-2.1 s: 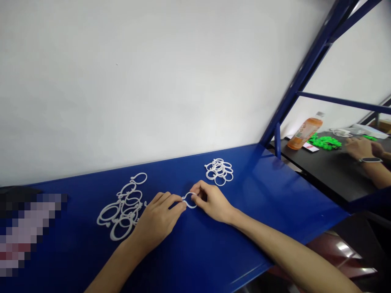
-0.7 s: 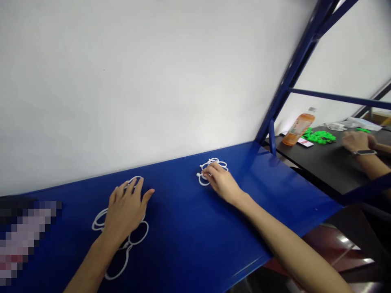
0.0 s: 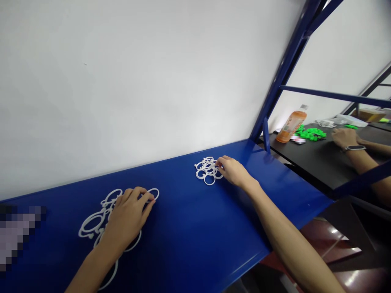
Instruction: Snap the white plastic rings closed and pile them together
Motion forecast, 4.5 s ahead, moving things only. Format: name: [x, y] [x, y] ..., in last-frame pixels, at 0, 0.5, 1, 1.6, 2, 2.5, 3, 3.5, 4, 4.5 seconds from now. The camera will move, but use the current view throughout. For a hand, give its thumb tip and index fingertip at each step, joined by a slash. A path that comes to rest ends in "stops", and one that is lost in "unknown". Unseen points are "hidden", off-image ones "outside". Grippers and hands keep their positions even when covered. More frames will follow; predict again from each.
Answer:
white plastic ring: [152, 195] [182, 201] [182, 216] [178, 211] [176, 217] [177, 220] [208, 166] [214, 165] hidden hidden
white plastic ring: hidden hidden hidden hidden hidden hidden hidden hidden [146, 207] [174, 212]
left hand: [153, 200]/[153, 199] [174, 211]/[179, 211] [174, 206]/[176, 209] [171, 205]/[166, 208] [167, 208]/[168, 210] [170, 211]/[171, 220] [150, 199]/[148, 196] [157, 207]/[162, 205] [148, 207]/[152, 205] [170, 207]/[162, 210]
right hand: [220, 167]/[217, 166] [185, 195]/[185, 193] [178, 210]/[175, 212] [180, 204]/[177, 206] [176, 208]/[176, 210] [178, 214]/[176, 215] [207, 165]/[202, 164] [211, 163]/[211, 164] [199, 175]/[197, 175] [179, 211]/[177, 198]

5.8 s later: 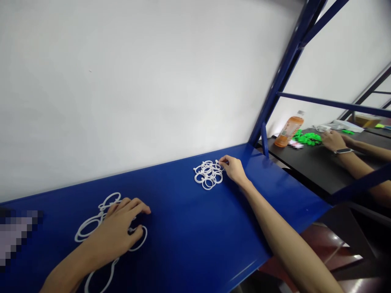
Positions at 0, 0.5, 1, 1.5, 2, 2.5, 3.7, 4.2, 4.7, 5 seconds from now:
white plastic ring: [137, 237] [152, 225] [156, 206] [168, 205] [174, 220] [177, 223] [224, 169] stops
white plastic ring: hidden hidden hidden hidden hidden hidden [132, 211] [131, 211] [137, 208] [139, 202]
left hand: [138, 225]/[149, 215] [155, 213]/[154, 218] [153, 199]/[155, 197] [162, 203]/[166, 202] [166, 211]/[167, 214] [164, 216]/[167, 227] [129, 208]/[134, 202] [123, 213]/[136, 202] [136, 202]/[137, 203] [136, 197]/[129, 205]
right hand: [221, 162]/[218, 163] [220, 161]/[217, 163] [213, 159]/[211, 156] [177, 205]/[177, 206] [175, 216]/[174, 218] [176, 216]/[174, 219] [225, 167]/[224, 167] [226, 165]/[225, 167] [227, 164]/[225, 166] [230, 162]/[228, 162]

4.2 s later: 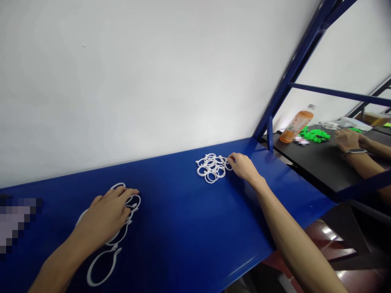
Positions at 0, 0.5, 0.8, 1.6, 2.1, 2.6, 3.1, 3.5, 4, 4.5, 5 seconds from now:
white plastic ring: [133, 201] [138, 198] [141, 193] [173, 211] [177, 207] [176, 218] [178, 221] [215, 163] [228, 162] stops
white plastic ring: hidden hidden hidden [120, 189] [120, 189] [120, 189] [120, 189] [120, 189] [128, 190] [125, 193] [130, 193]
left hand: [124, 203]/[137, 193] [138, 193]/[138, 193] [137, 188]/[131, 195] [168, 201]/[160, 217] [173, 202]/[172, 208] [173, 204]/[170, 202] [171, 207]/[170, 215] [152, 192]/[153, 187] [139, 191]/[138, 181] [116, 184]/[124, 178] [126, 185]/[127, 177]
right hand: [230, 158]/[228, 160] [231, 157]/[228, 160] [233, 155]/[231, 155] [177, 212]/[173, 210] [178, 200]/[173, 199] [177, 207]/[174, 209] [178, 212]/[179, 216] [214, 162]/[211, 162] [226, 159]/[225, 160] [228, 156]/[227, 158] [224, 154]/[224, 151]

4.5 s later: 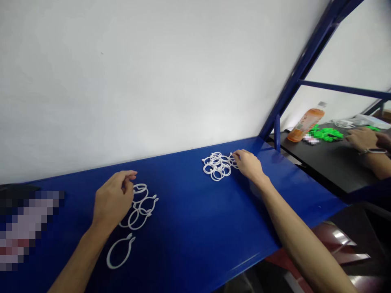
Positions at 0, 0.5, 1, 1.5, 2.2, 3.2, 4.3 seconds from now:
white plastic ring: [138, 187] [142, 187] [178, 189] [190, 195] [190, 192] [226, 160] hidden
white plastic ring: [140, 195] [140, 195] [140, 195] [140, 195] [140, 195] [154, 190] [189, 207]
left hand: [130, 179]/[136, 174] [138, 181]/[139, 173] [168, 192]/[175, 188] [179, 196]/[183, 190] [177, 198]/[184, 194] [150, 184]/[152, 181] [181, 202]/[184, 207]
right hand: [234, 155]/[233, 157] [231, 152]/[230, 150] [184, 207]/[179, 182] [185, 207]/[184, 192] [187, 203]/[184, 188] [223, 155]/[220, 151] [189, 203]/[187, 204]

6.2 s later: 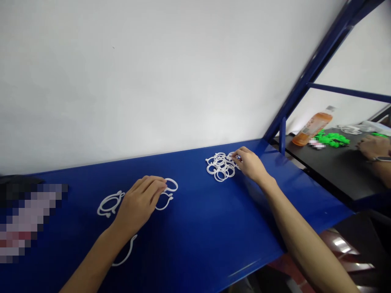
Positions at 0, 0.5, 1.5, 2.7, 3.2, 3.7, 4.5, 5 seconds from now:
white plastic ring: [170, 185] [172, 183] [190, 206] [242, 163] [241, 168] [242, 170] [244, 173] [244, 173]
white plastic ring: [161, 200] [164, 200] [165, 201] [165, 195] [169, 199] [177, 201] [186, 196] [189, 205]
left hand: [164, 187]/[167, 187] [171, 192]/[169, 193] [185, 201]/[181, 201] [168, 195]/[172, 192] [168, 194]/[173, 184] [176, 193]/[176, 192] [184, 195]/[178, 197] [185, 198]/[180, 192]
right hand: [233, 157]/[232, 158] [231, 155]/[230, 156] [193, 202]/[189, 201] [241, 160]/[237, 160] [239, 165]/[237, 161] [231, 158]/[227, 154] [189, 211]/[187, 194] [192, 200]/[190, 200]

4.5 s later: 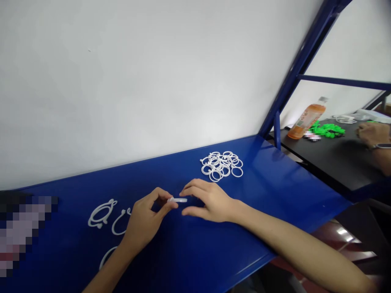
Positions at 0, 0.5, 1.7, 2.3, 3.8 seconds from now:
white plastic ring: [178, 200] [183, 209] [231, 156] [236, 161] hidden
white plastic ring: [122, 224] [122, 224] hidden [122, 225] [187, 211]
left hand: [177, 199]/[171, 202] [178, 202]/[173, 197] [145, 198]/[146, 188] [129, 203]/[136, 193] [179, 209]/[179, 201]
right hand: [181, 216]/[179, 198] [185, 204]/[183, 204] [230, 156]/[226, 155] [233, 157]/[231, 158] [188, 203]/[186, 203]

